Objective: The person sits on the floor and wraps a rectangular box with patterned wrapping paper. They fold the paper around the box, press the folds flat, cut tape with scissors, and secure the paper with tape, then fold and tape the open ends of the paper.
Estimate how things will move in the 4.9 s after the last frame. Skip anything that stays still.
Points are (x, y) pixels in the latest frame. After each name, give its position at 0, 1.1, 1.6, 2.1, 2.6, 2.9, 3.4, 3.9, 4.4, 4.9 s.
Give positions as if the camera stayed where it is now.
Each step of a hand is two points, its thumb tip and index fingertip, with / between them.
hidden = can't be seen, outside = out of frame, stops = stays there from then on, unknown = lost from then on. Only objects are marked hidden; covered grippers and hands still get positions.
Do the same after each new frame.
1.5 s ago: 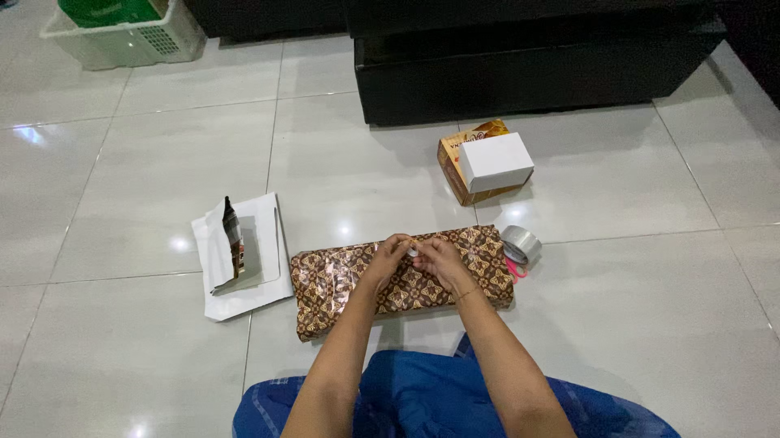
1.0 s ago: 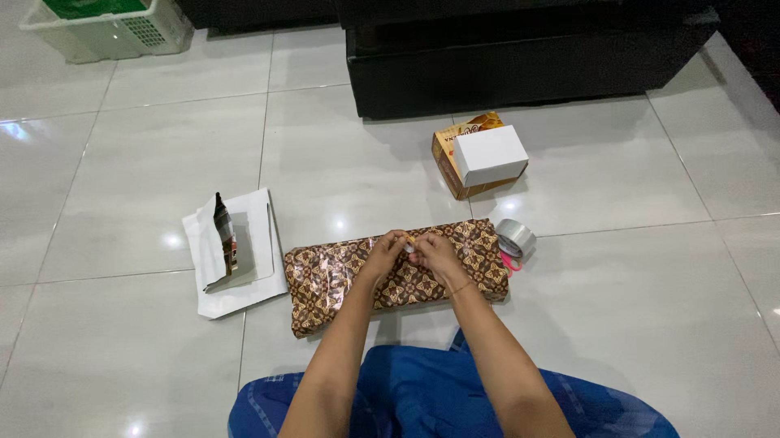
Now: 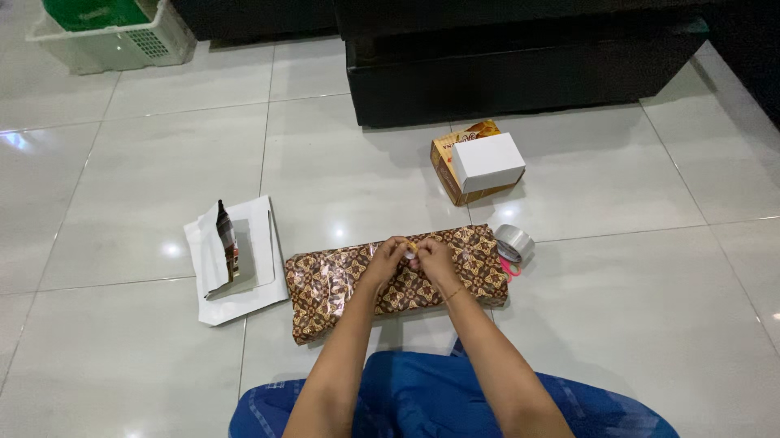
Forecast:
small roll of clear yellowish tape: (411, 251) (410, 246) (412, 247) (412, 246) (411, 246) (411, 245) (405, 238) (412, 227) (403, 227) (400, 229)
left hand: (406, 245)/(411, 245) (409, 247)/(408, 244) (411, 248)/(411, 245) (406, 247)/(409, 243) (408, 246)/(409, 242) (405, 247)/(406, 241) (400, 240)/(404, 234) (413, 265)/(406, 259) (415, 279)/(408, 263) (416, 280)/(408, 265)
right hand: (418, 250)/(411, 251) (421, 244)/(422, 245) (419, 248)/(425, 250) (425, 245)/(421, 248) (419, 242)/(420, 251) (424, 240)/(423, 244) (429, 232)/(427, 236) (431, 219)/(432, 223) (404, 229)/(411, 231) (405, 247)/(407, 240)

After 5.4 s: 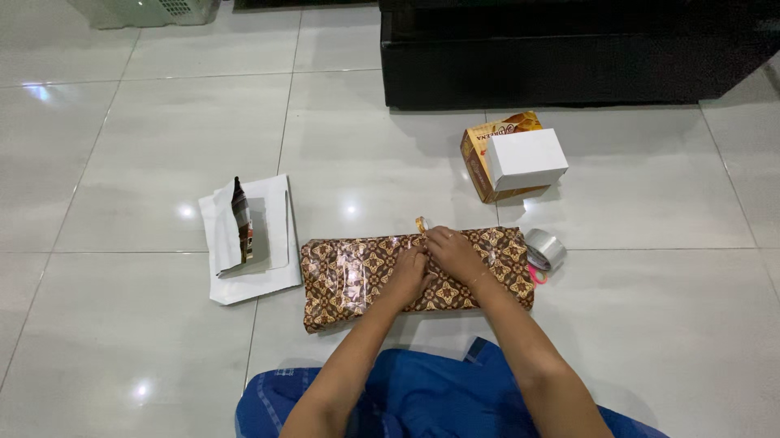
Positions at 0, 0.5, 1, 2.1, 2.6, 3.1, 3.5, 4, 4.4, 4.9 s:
box in brown patterned wrapping paper: (418, 277) (413, 280) (402, 284) stops
pink-handled scissors: (535, 274) (535, 274) (523, 274) (529, 283) (559, 265) (454, 252) (449, 250) (449, 247) (447, 238) (442, 235)
left hand: (434, 278)/(425, 258) (433, 276)/(425, 245) (478, 260)/(464, 239) (522, 273)/(524, 258) (479, 244)/(488, 225) (411, 220)/(402, 220) (416, 227)/(408, 216) stops
right hand: (433, 252)/(429, 242) (443, 263)/(440, 259) (533, 268)/(533, 262) (524, 287)/(539, 287) (563, 280)/(574, 276) (459, 262)/(467, 256) (458, 262)/(466, 259) (455, 252)/(472, 258) (450, 241)/(462, 241) (449, 236)/(459, 235)

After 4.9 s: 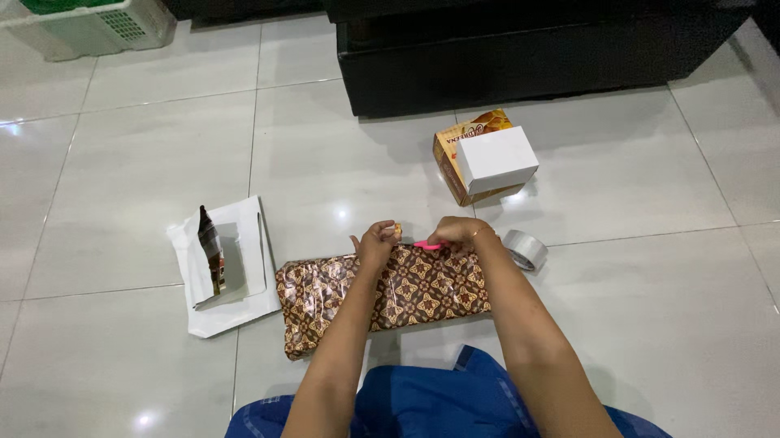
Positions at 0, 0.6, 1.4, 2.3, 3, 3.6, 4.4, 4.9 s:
small roll of clear yellowish tape: (396, 230) (392, 225) (389, 224) (416, 223) (475, 241) (489, 243) (500, 241) (500, 243)
pink-handled scissors: (424, 245) (427, 245) (453, 251) (458, 254) (540, 293) (537, 299) (533, 310) (533, 310)
left hand: (399, 233)/(393, 224) (396, 229)/(390, 219) (391, 228)/(383, 216) (415, 225)/(406, 211) (474, 242)/(467, 228) (488, 246)/(478, 232) (502, 248)/(489, 232) (503, 251)/(493, 235)
right hand: (432, 245)/(442, 243) (434, 256)/(450, 253) (406, 258)/(401, 244) (450, 264)/(462, 250) (528, 291)/(543, 289) (511, 270)/(519, 255) (506, 254)/(502, 250) (504, 256)/(504, 255)

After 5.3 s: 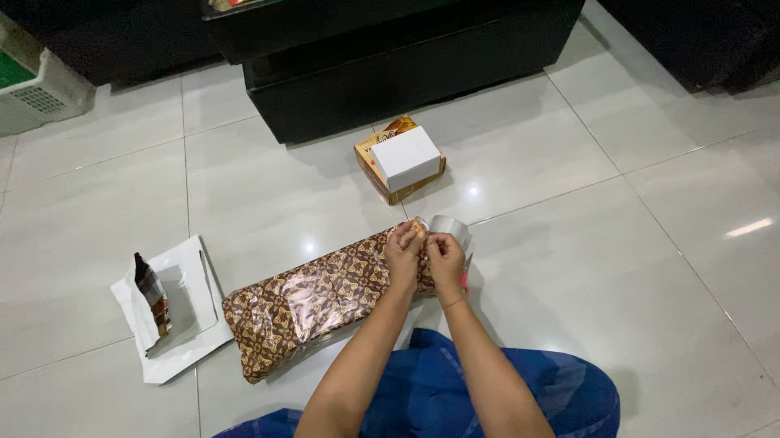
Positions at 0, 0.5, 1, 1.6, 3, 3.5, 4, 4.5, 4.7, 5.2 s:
box in brown patterned wrapping paper: (331, 299) (331, 299) (332, 297) (332, 297) (338, 298) (343, 296) (334, 270) stops
small roll of clear yellowish tape: (419, 227) (449, 244) (451, 246) (450, 238) (444, 244) stops
left hand: (421, 233)/(413, 223) (435, 250)/(430, 238) (443, 254)/(446, 225) (445, 244)/(447, 232) (367, 268)/(343, 252) (368, 274)/(345, 257) (363, 265)/(349, 242) (345, 258)/(334, 236) (346, 261)/(334, 238) (348, 263)/(325, 228)
right hand: (429, 240)/(428, 240) (456, 243)/(459, 241) (454, 251)/(455, 247) (451, 241)/(456, 239) (380, 256)/(374, 237) (368, 264)/(363, 242) (369, 262)/(370, 238) (356, 268)/(363, 238) stops

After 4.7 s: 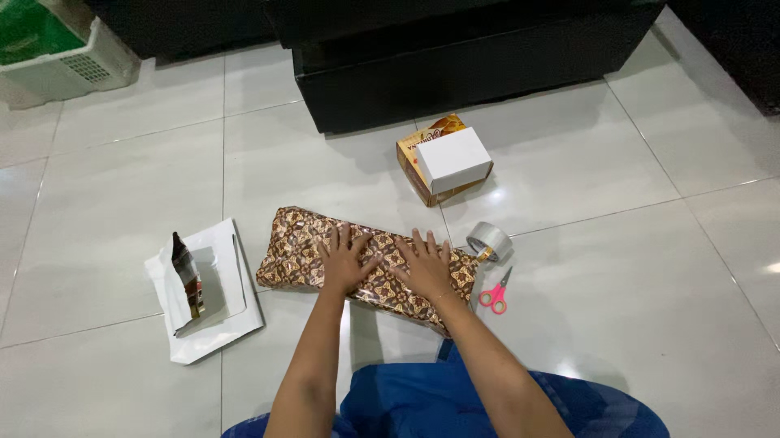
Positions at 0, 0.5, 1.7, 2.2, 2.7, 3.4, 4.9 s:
box in brown patterned wrapping paper: (368, 268) (368, 266) (368, 266) (371, 264) (375, 260) (377, 240) (364, 235)
left hand: (380, 260)/(368, 235) (382, 263)/(360, 224) (386, 324)/(400, 278) (370, 318)/(375, 259) (352, 294)/(350, 234) (339, 247)/(349, 243) (315, 240)/(332, 234)
right hand: (391, 270)/(398, 239) (391, 269)/(400, 238) (425, 265)/(439, 264) (429, 247)/(432, 262) (448, 222)/(429, 234) (432, 211)/(419, 226) (404, 211)/(405, 193)

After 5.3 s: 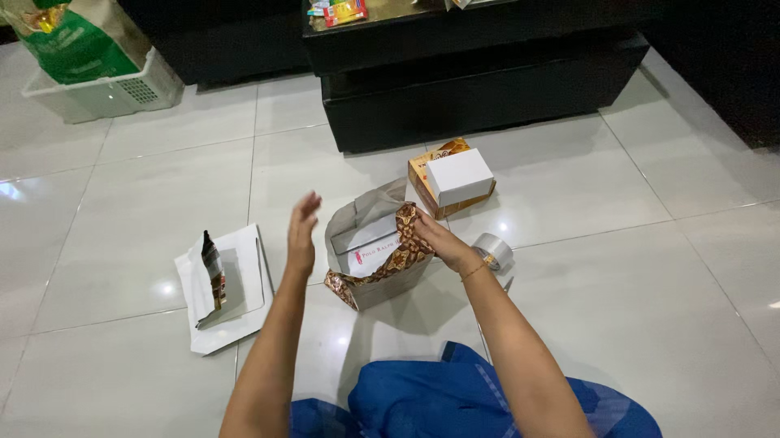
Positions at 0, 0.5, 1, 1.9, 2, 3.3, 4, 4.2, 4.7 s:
box in brown patterned wrapping paper: (378, 246) (377, 255) (373, 254) (366, 245) (366, 246) (359, 246) (355, 245) (353, 247) (349, 250)
left hand: (311, 215)/(314, 195) (391, 226)/(414, 214) (390, 226)/(398, 219) (376, 274)/(371, 246) (370, 280)/(369, 244) (356, 196)/(356, 197) (342, 260)/(345, 245) (346, 250)/(349, 236) (326, 269)/(344, 241)
right hand: (415, 221)/(413, 210) (416, 217)/(405, 214) (410, 224)/(400, 217) (399, 224)/(392, 202) (399, 223)/(393, 201) (375, 246)/(374, 208) (376, 246)/(373, 212) (376, 249)/(372, 216) (370, 261)/(358, 230)

